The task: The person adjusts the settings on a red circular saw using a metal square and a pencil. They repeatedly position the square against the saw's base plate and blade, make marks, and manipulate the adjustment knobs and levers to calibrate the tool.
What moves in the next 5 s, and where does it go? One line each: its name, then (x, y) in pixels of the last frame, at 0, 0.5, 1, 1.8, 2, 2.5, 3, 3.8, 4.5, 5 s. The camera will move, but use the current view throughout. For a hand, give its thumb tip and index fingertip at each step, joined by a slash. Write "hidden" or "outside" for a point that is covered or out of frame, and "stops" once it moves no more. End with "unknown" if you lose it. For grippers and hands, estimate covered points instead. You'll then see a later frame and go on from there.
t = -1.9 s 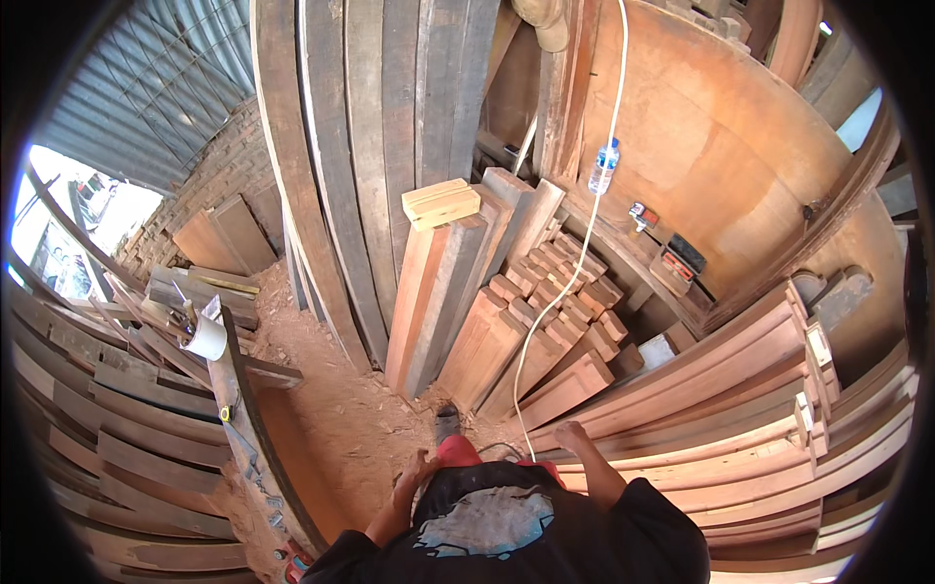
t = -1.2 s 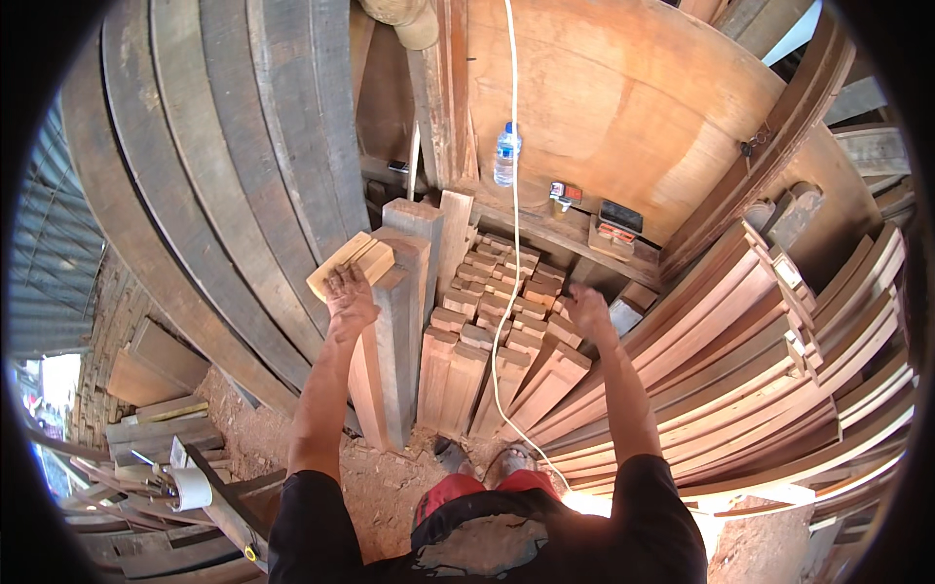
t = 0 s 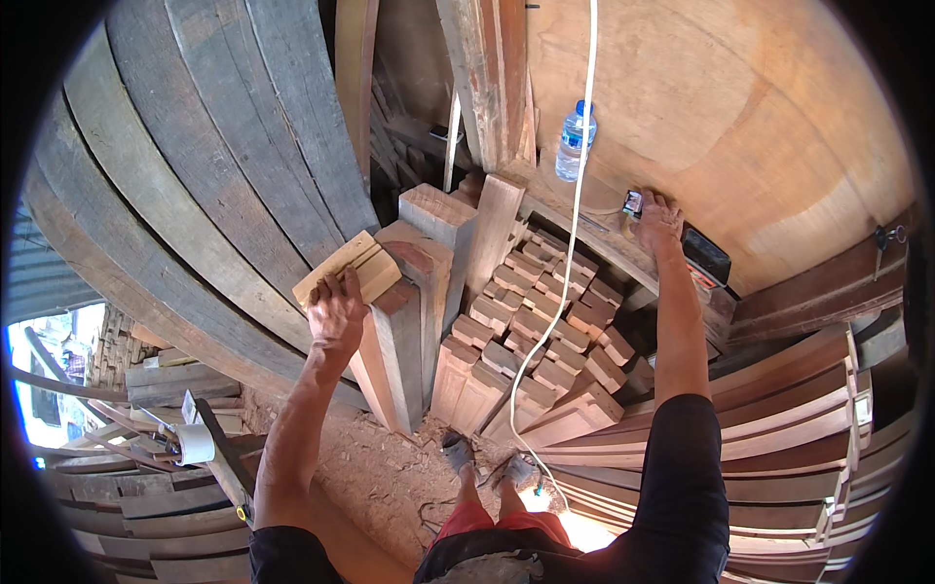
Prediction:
left hand: (363, 308)/(344, 266) (362, 309)/(346, 268) (362, 309)/(345, 268) (362, 308)/(345, 267) (363, 309)/(345, 267) (362, 309)/(345, 268) (366, 306)/(349, 265) (366, 384)/(352, 348) (490, 565)/(502, 563) (452, 579)/(458, 571)
right hand: (636, 228)/(647, 190) (632, 218)/(662, 197) (629, 215)/(655, 196) (641, 222)/(658, 192) (646, 225)/(660, 194) (657, 230)/(668, 200) (618, 321)/(633, 298) (527, 464)/(528, 469) (520, 454)/(523, 453) (494, 484)/(497, 480)

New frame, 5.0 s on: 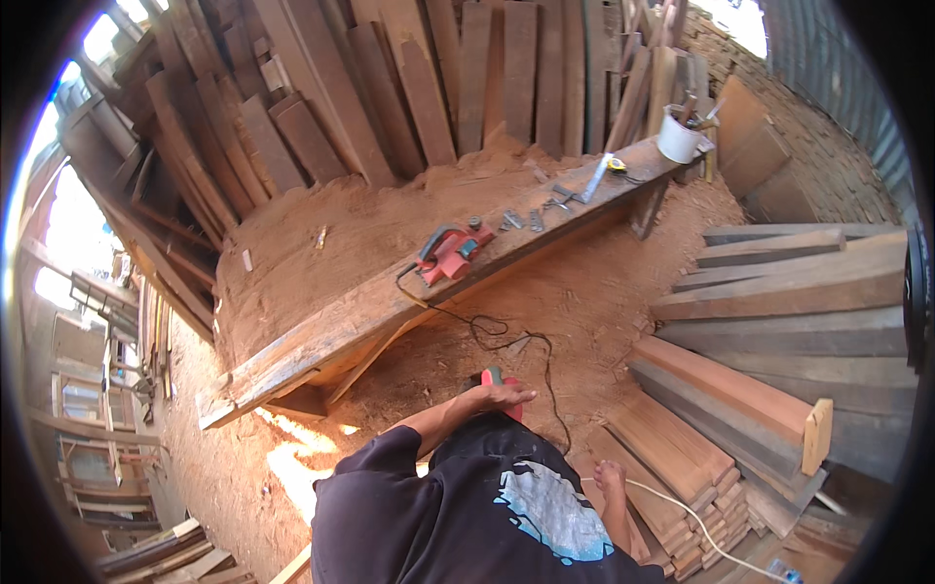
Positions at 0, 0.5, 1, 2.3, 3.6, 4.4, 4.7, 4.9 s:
red electric planer: (451, 253) (463, 242) (464, 254) (534, 385) (496, 250) (500, 226) (506, 229) (506, 232)
left hand: (532, 400)/(522, 395) (457, 263)/(441, 238) (459, 255)/(459, 238) (513, 372)/(543, 373) (482, 223)/(478, 230) (476, 205)/(498, 213) (475, 211)/(511, 219) (496, 191)/(515, 216)
right hand: (602, 461)/(601, 462) (586, 425)/(581, 428) (513, 389)/(511, 392) (497, 429)/(495, 432) (513, 342)/(515, 342) (479, 249)/(484, 247) (493, 264)/(486, 269) (492, 265)/(486, 272)

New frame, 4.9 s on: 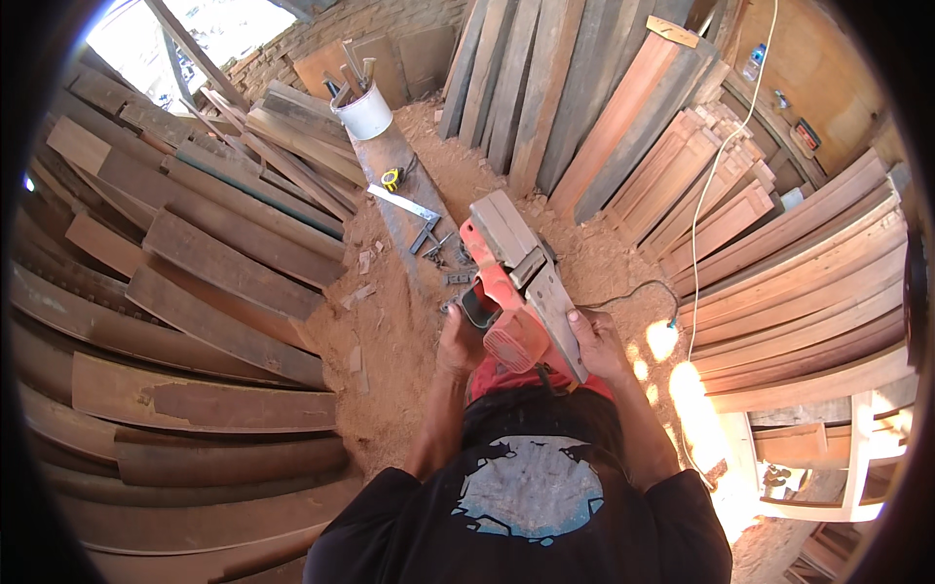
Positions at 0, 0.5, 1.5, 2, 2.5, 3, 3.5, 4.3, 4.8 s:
red electric planer: (516, 295) (505, 323) (498, 326) (494, 321) (497, 322) (502, 319) (501, 320) (503, 330) (484, 346)
left hand: (456, 301)/(492, 281) (451, 315)/(479, 306) (479, 319)/(470, 300) (482, 318)/(473, 299) (480, 316)/(472, 299) (477, 305)/(475, 301) (476, 312)/(476, 299) (473, 329)/(465, 304) (461, 353)/(452, 328)
right hand: (570, 312)/(565, 329) (546, 345)/(552, 351) (539, 352)/(543, 315) (515, 361)/(500, 340) (535, 322)/(538, 292) (530, 339)/(548, 299) (530, 341)/(547, 301) (508, 227)/(508, 221) (449, 255)/(439, 251)

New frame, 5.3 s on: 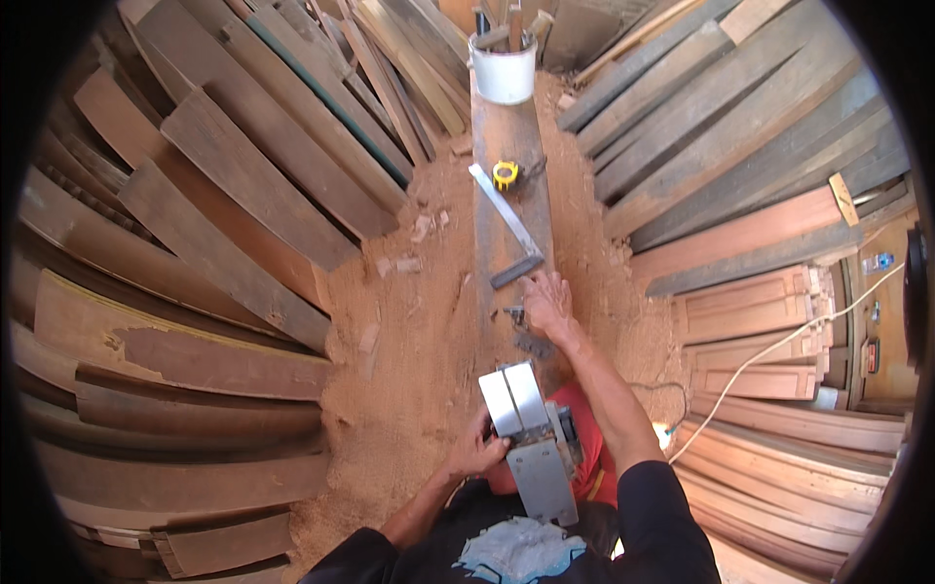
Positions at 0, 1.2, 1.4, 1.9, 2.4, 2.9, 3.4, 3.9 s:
red electric planer: (529, 441) (534, 441) (535, 441) (536, 438) (540, 435) (563, 421) (583, 425) (588, 438)
metal try square: (516, 231) (516, 231) (516, 231) (513, 223) (500, 227) (680, 373) (624, 462) (620, 451)
left hand: (506, 440)/(507, 403) (513, 440)/(512, 398) (511, 440)/(513, 398) (512, 437)/(516, 402) (514, 433)/(516, 399) (543, 408)/(532, 390) (580, 403)/(556, 389) (591, 419)/(569, 404)
right hand: (528, 300)/(523, 288) (505, 319)/(501, 316) (506, 302)/(499, 297) (513, 276)/(508, 273) (502, 241)/(499, 211) (721, 416)/(737, 402) (645, 495)/(654, 487) (646, 490)/(652, 482)

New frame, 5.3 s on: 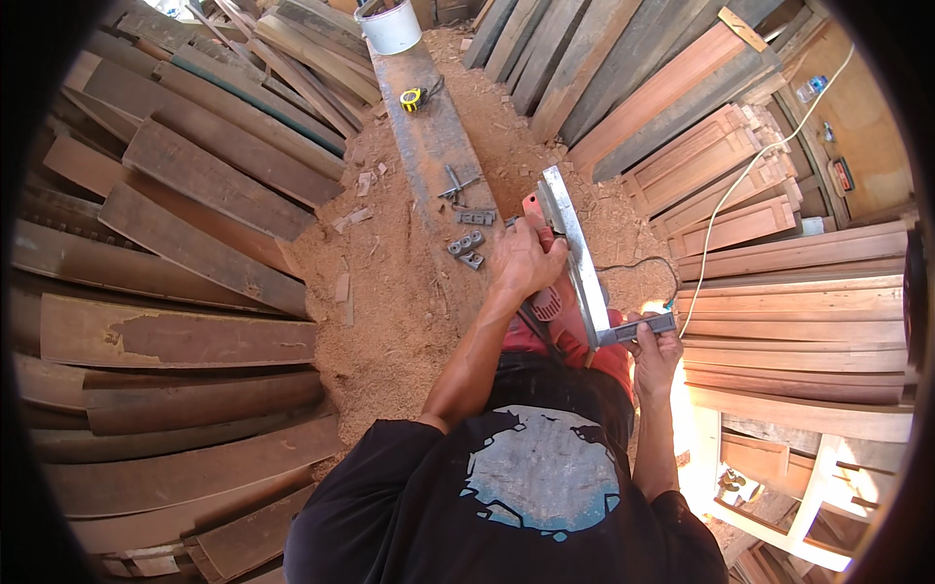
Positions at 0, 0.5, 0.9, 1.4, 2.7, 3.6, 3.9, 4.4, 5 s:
red electric planer: (557, 277) (555, 280) (555, 279) (551, 281) (562, 284) (547, 276) (548, 274) (564, 267) (570, 256)
metal try square: (587, 273) (585, 276) (584, 276) (585, 274) (594, 266) (588, 307) (592, 302) (625, 304) (632, 285)
left hand: (559, 244)/(535, 237) (557, 245)/(534, 242) (556, 245)/(534, 241) (551, 251)/(522, 242) (566, 255)/(537, 238) (546, 238)/(519, 233) (513, 220)/(514, 221) (530, 207)/(531, 215) (537, 203)/(536, 212)
right hand: (643, 325)/(645, 313) (644, 331)/(647, 321) (645, 330)/(647, 320) (655, 327)/(657, 316) (650, 317)/(653, 308) (569, 332)/(591, 302) (579, 326)/(589, 315) (604, 310)/(623, 299) (544, 319)/(562, 295)

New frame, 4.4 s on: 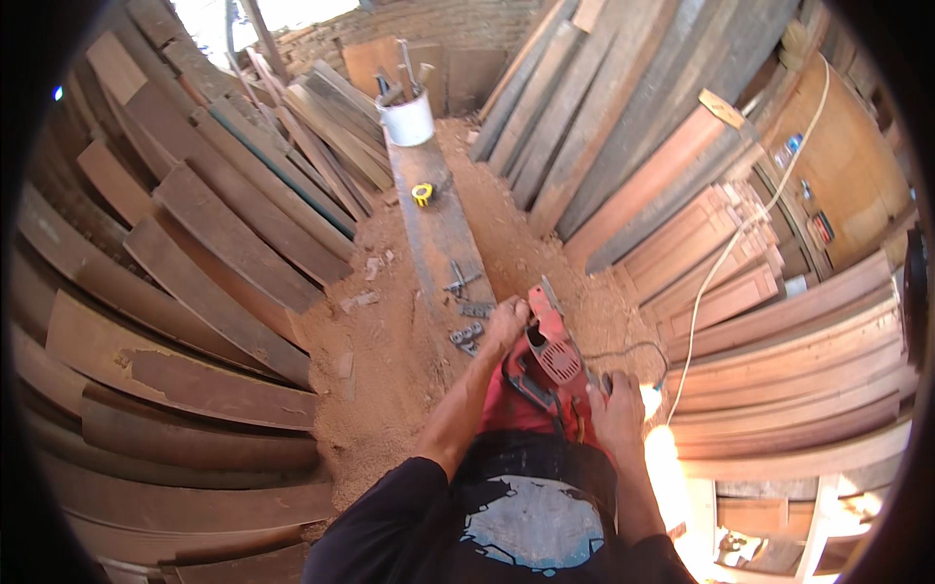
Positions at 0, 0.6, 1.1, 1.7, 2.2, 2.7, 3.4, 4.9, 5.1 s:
red electric planer: (552, 355) (558, 345) (575, 368) (563, 390) (566, 397) (558, 350) (517, 372) (527, 374) (527, 374)
metal try square: (606, 384) (615, 366) (613, 441) (612, 455) (624, 450) (617, 336) (601, 359) (555, 356) (555, 356)
left hand: (522, 301)/(523, 308) (529, 298)/(528, 305) (569, 311)/(552, 310) (562, 346)/(546, 343) (553, 360)/(549, 354) (529, 321)/(522, 311) (490, 296)/(490, 318) (513, 295)/(510, 305) (512, 296)/(511, 303)
right hand: (588, 391)/(606, 380) (534, 403)/(550, 380) (582, 392)/(593, 377) (578, 410)/(583, 401) (587, 414)/(592, 411) (547, 404)/(564, 387) (616, 400)/(615, 374) (606, 402)/(605, 397) (605, 403)/(605, 396)

